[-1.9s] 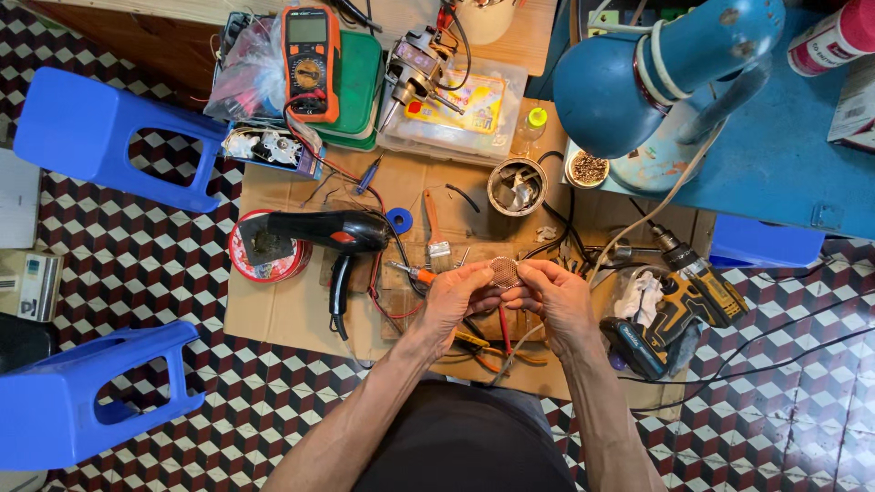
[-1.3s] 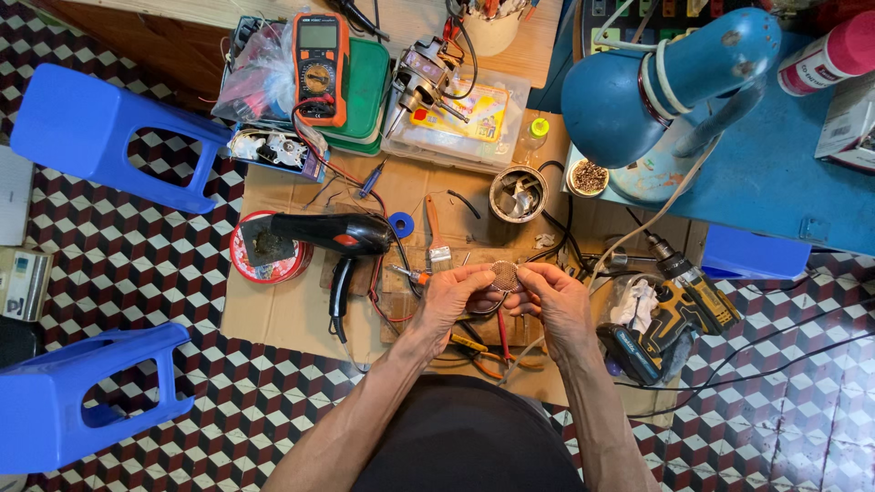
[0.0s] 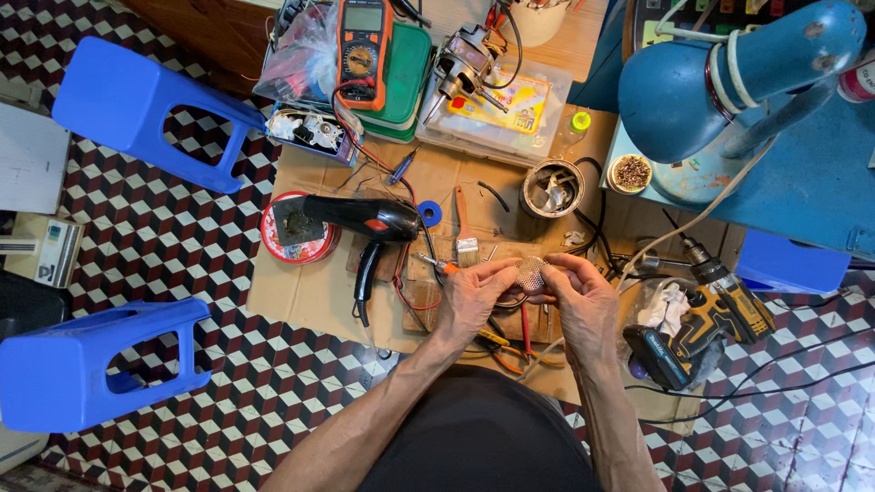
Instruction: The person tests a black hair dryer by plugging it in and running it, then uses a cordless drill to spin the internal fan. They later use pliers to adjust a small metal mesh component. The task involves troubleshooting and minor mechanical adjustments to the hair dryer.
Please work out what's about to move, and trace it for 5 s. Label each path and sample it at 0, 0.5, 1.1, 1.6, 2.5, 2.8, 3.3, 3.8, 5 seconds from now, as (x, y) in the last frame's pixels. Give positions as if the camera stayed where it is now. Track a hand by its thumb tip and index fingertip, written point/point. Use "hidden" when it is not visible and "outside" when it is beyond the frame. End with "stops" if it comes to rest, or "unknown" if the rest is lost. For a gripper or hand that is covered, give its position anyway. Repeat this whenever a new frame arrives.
small round metal mesh: (530, 275) (527, 273) (526, 273) (515, 275) hidden hidden hidden (598, 380) hidden
gray sandpaper piece: hidden hidden hidden hidden hidden hidden hidden (716, 406) (564, 324)
left hand: (511, 269)/(522, 259) (505, 268)/(516, 259) (508, 264)/(520, 260) (510, 263)/(515, 260) (453, 272)/(463, 275) (448, 279)/(458, 285) (466, 304)/(471, 313) (613, 361)/(624, 361) (540, 315)/(543, 311)
right hand: (551, 268)/(549, 258) (550, 266)/(545, 260) (549, 266)/(543, 260) (536, 269)/(530, 260) (576, 343)/(570, 339) (743, 388)/(737, 389) (740, 370)/(740, 374) (757, 431)/(748, 422) (591, 347)/(584, 334)

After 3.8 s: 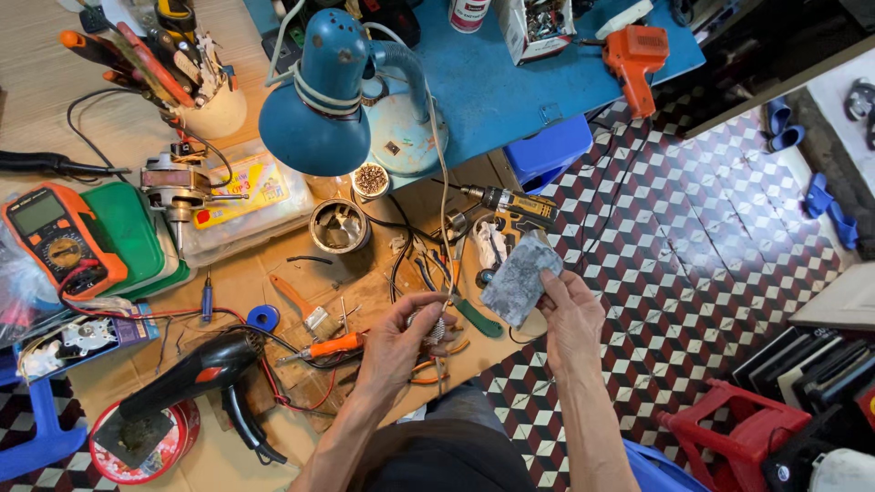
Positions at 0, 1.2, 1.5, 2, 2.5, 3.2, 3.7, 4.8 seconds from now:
small round metal mesh: (435, 329) hidden hidden hidden hidden hidden hidden (347, 280)
gray sandpaper piece: (521, 279) (391, 306) (390, 311) (380, 308) (400, 291) (396, 297) (390, 274) (425, 241)
left hand: (430, 308)/(444, 300) (383, 315)/(387, 309) (379, 315)/(385, 307) (371, 311)/(373, 310) (374, 292)/(383, 293) (369, 294)/(384, 295) (361, 283)/(380, 291) (325, 271)/(339, 254)
right hand: (549, 274)/(544, 272) (406, 312)/(402, 305) (413, 330)/(413, 331) (406, 323)/(406, 320) (416, 305)/(412, 297) (410, 305)/(404, 302) (390, 288)/(389, 277) (409, 237)/(414, 230)

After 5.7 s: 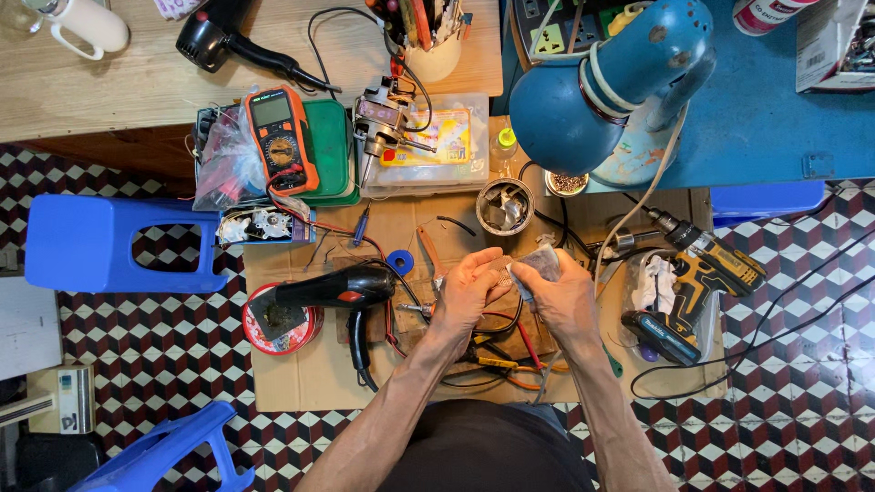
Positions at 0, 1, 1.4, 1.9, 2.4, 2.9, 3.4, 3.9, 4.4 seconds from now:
small round metal mesh: (500, 273) (501, 273) (520, 280) (512, 273) (507, 282) (412, 288) (398, 312) (436, 317) (443, 323)
gray sandpaper piece: (536, 268) (536, 269) (553, 257) (570, 280) (544, 308) (573, 286) stops
small orange-handled cutters: (524, 379) (524, 379) (524, 379) (524, 379) (524, 379) (524, 379) (528, 386) (532, 394) (537, 402)
left hand: (497, 273)/(499, 251) (489, 261)/(506, 254) (510, 271)/(530, 266) (510, 264)/(521, 259) (494, 270)/(504, 264) (410, 274)/(418, 273) (404, 309)/(411, 304) (440, 316)/(447, 305) (444, 325)/(432, 294)
right hand: (516, 265)/(527, 269) (522, 262)/(524, 266) (542, 245)/(544, 249) (561, 269)/(564, 273) (504, 314)/(520, 290) (583, 355)/(587, 361) (506, 387)/(503, 374) (526, 390)/(524, 368) (540, 386)/(543, 377)

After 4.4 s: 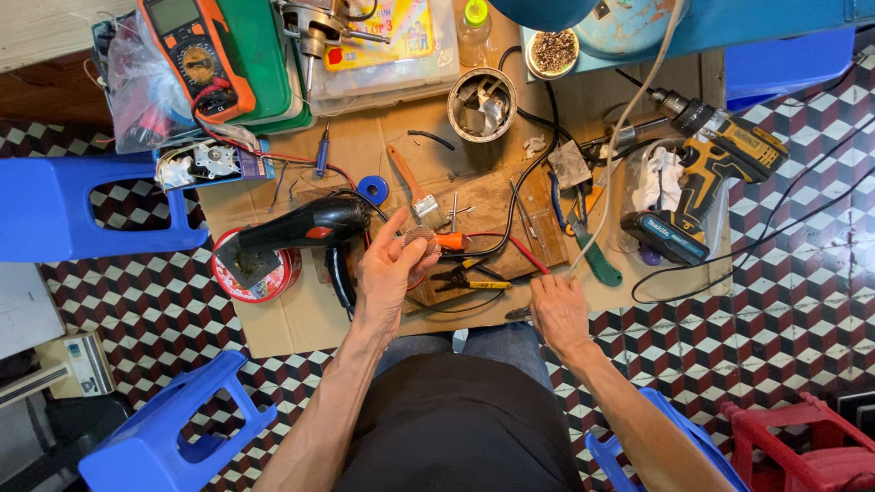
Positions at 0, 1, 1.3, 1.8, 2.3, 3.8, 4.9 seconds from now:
small round metal mesh: (420, 242) (435, 239) (425, 218) (449, 165) (461, 133) (469, 132) (477, 140)
needle-nose pliers with yellow-orange handles: (536, 282) (533, 281) (537, 274) (502, 234) (523, 184) (519, 155) (522, 161)
left hand: (419, 244)/(405, 213) (429, 235)/(439, 220) (428, 221)/(435, 201) (440, 163)/(441, 142) (456, 130)/(454, 125) (474, 133)/(478, 120) (477, 138)/(483, 123)
right hand: (533, 298)/(535, 288) (533, 293)/(525, 274) (535, 286)/(532, 265) (493, 245)/(480, 223) (522, 207)/(523, 225) (542, 193)/(534, 145) (544, 194)/(531, 152)

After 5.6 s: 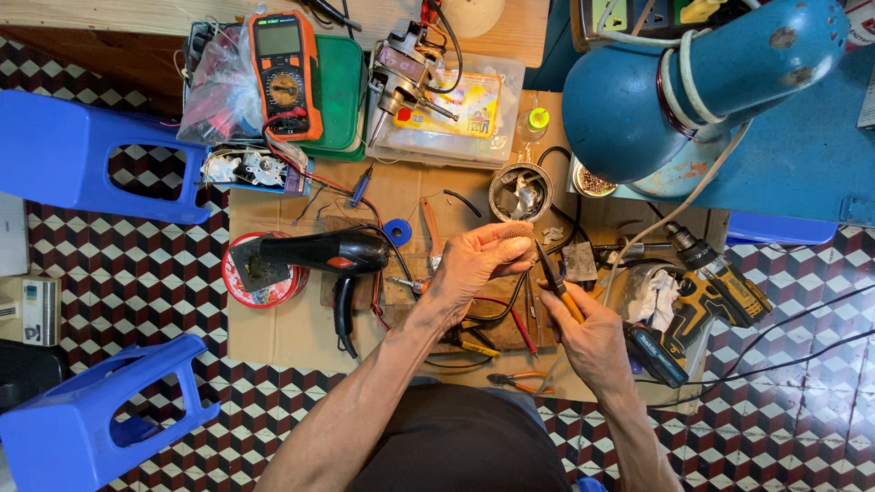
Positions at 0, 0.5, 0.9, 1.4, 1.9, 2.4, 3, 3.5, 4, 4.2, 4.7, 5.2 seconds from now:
small round metal mesh: (518, 239) (521, 239) (519, 242) (521, 249) (529, 247) (525, 249) (517, 243) (514, 250) (511, 254) stops
left hand: (520, 240)/(529, 227) (520, 239)/(530, 226) (520, 242)/(529, 229) (506, 234)/(531, 236) (500, 242)/(515, 247) (505, 244)/(518, 253) (509, 237)/(511, 236) (517, 250)/(524, 252) (518, 258)/(521, 256) (520, 260)/(522, 257) (518, 257)/(526, 255) (515, 251)/(527, 258)
right hand: (548, 300)/(540, 294) (546, 299)/(533, 297) (548, 297)/(543, 289) (549, 298)/(546, 306) (550, 298)/(544, 297) (546, 298)/(542, 297) (535, 303)/(526, 301) (546, 296)/(545, 274) (548, 299)/(545, 275) (547, 303)/(545, 279) (543, 306)/(540, 296) (543, 307)/(541, 287)

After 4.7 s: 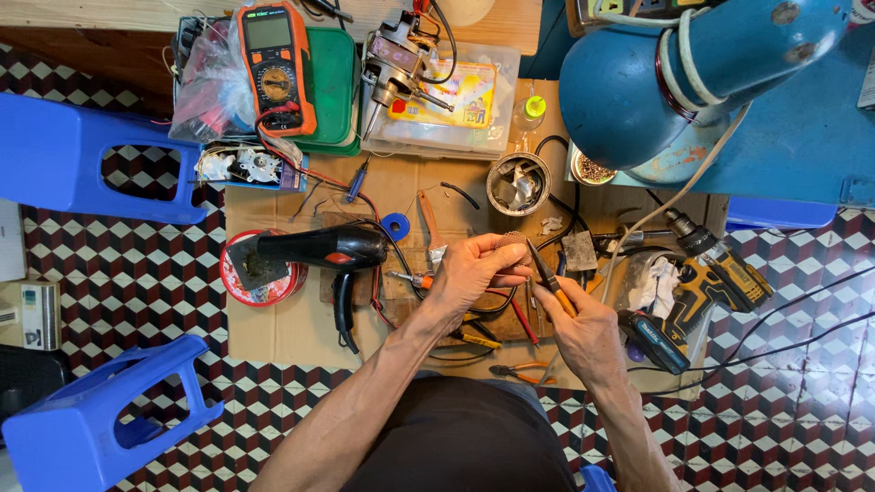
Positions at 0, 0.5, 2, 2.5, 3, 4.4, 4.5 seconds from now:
small round metal mesh: (513, 247) (514, 246) (516, 249) (514, 250) (509, 242) (507, 229) (508, 230)
needle-nose pliers with yellow-orange handles: (552, 283) (551, 282) (546, 289) (541, 289) (530, 296) (557, 263) (556, 262)
left hand: (516, 246)/(524, 244) (513, 240)/(525, 247) (504, 248)/(517, 245) (497, 246)/(505, 251) (502, 247)/(503, 244) (507, 229)/(515, 225) (506, 231)/(515, 226)
right hand: (542, 295)/(539, 285) (542, 296)/(540, 276) (534, 295)/(527, 296) (530, 296)/(526, 296) (514, 298)/(507, 318) (567, 284)/(560, 241) (563, 283)/(561, 240)

